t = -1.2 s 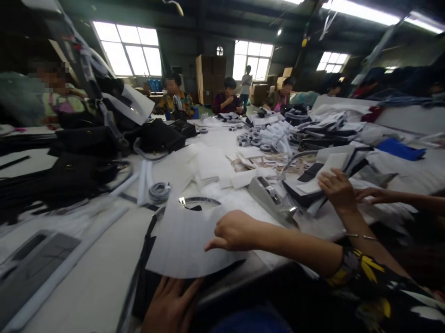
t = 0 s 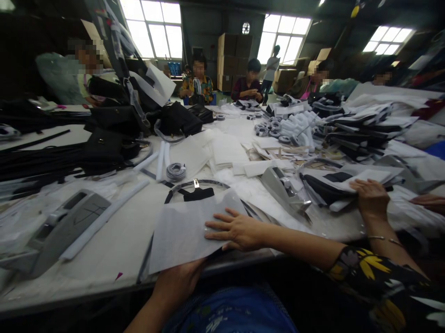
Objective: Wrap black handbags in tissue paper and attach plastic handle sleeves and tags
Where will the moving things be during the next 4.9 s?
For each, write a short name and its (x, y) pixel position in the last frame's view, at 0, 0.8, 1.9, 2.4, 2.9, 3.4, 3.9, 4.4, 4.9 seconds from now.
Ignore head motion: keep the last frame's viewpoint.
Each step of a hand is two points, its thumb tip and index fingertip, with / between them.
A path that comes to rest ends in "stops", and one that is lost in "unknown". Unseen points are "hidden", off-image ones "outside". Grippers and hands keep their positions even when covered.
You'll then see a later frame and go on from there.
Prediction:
translucent tissue paper sheet: (195, 231) (199, 230) (195, 226) (196, 228) (199, 228) (199, 228) (199, 228) (201, 224) (198, 206)
left hand: (199, 264)/(212, 247) (203, 240)/(201, 222) (203, 241)/(204, 232) (204, 242)/(204, 234) (203, 243)/(204, 236) (202, 244)/(204, 233) (201, 251)/(204, 238) (196, 249)/(200, 238) (187, 218)/(189, 211)
right hand: (222, 252)/(205, 237) (225, 259)/(207, 236) (205, 230)/(207, 231) (206, 232)/(208, 233) (208, 235)/(208, 232) (213, 236)/(206, 232) (220, 251)/(204, 229) (222, 250)/(207, 227) (218, 210)/(213, 203)

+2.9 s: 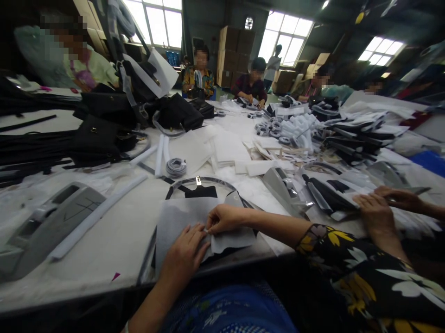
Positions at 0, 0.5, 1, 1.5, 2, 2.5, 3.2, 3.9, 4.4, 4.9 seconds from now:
black handbag: (202, 223) (202, 223) (202, 223) (202, 223) (202, 223) (203, 213) (203, 216) (206, 223) stops
translucent tissue paper sheet: (203, 228) (204, 227) (202, 223) (204, 216) (200, 195) (201, 189) (203, 196) (209, 216) (200, 229) (200, 229)
left hand: (207, 243)/(207, 235) (205, 244)/(207, 233) (203, 251)/(207, 238) (199, 249)/(202, 237) (189, 216)/(190, 209) (196, 208)/(194, 206) (196, 209)/(195, 204) (210, 245)/(213, 220) (213, 250)/(212, 218) (215, 249)/(208, 216)
right hand: (210, 235)/(210, 232) (216, 236)/(208, 232) (224, 252)/(207, 229) (226, 250)/(210, 227) (221, 209)/(215, 202) (220, 204)/(216, 202) (219, 207)/(206, 196) (215, 208)/(204, 202) (215, 231)/(209, 215) (209, 230)/(208, 228)

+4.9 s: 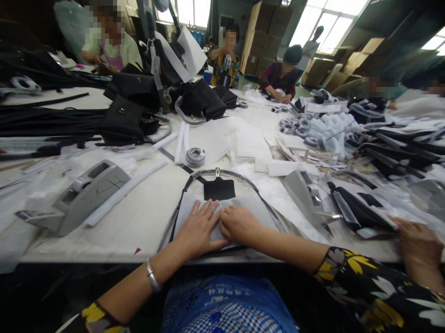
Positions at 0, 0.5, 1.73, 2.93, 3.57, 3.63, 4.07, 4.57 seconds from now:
black handbag: (217, 216) (221, 217) (218, 225) (223, 220) (221, 222) (222, 222) (219, 220) (222, 222)
white rectangular foam pad: (289, 168) (289, 168) (289, 168) hidden (230, 218) (230, 218) (222, 221) (230, 228)
left hand: (228, 243)/(224, 210) (227, 244)/(225, 210) (217, 242)/(233, 238) (220, 243)/(231, 238) (219, 242)/(232, 237) (219, 242)/(233, 237) (219, 244)/(230, 238) (213, 251)/(232, 243)
right hand: (224, 224)/(223, 221) (218, 176)/(216, 169) (225, 225)/(223, 226) unknown

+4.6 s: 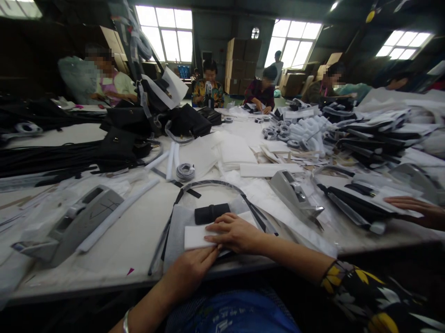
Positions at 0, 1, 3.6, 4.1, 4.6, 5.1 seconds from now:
white rectangular foam pad: (217, 233) (212, 242) hidden hidden hidden (225, 236)
right hand: (217, 247)/(205, 239) (219, 245)/(204, 242) (424, 199)/(396, 197) (398, 192)/(384, 184) (240, 266)/(235, 258) (235, 278)/(231, 274)

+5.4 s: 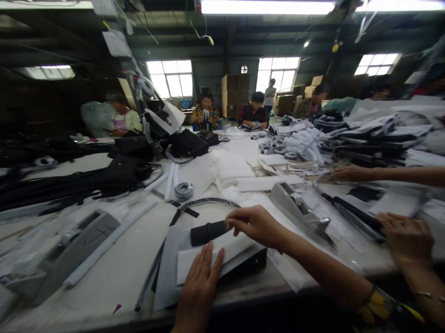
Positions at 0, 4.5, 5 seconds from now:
long white foam handle sleeve: (111, 240) (395, 267) (379, 272)
right hand: (228, 222)/(225, 226) outside outside

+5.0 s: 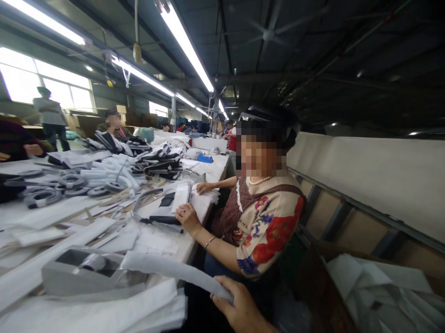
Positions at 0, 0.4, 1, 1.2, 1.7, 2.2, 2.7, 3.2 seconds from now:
long white foam handle sleeve: (179, 271) (171, 275) hidden hidden hidden hidden hidden hidden
right hand: (213, 295)/(210, 283) (204, 313)/(200, 303) outside outside unknown

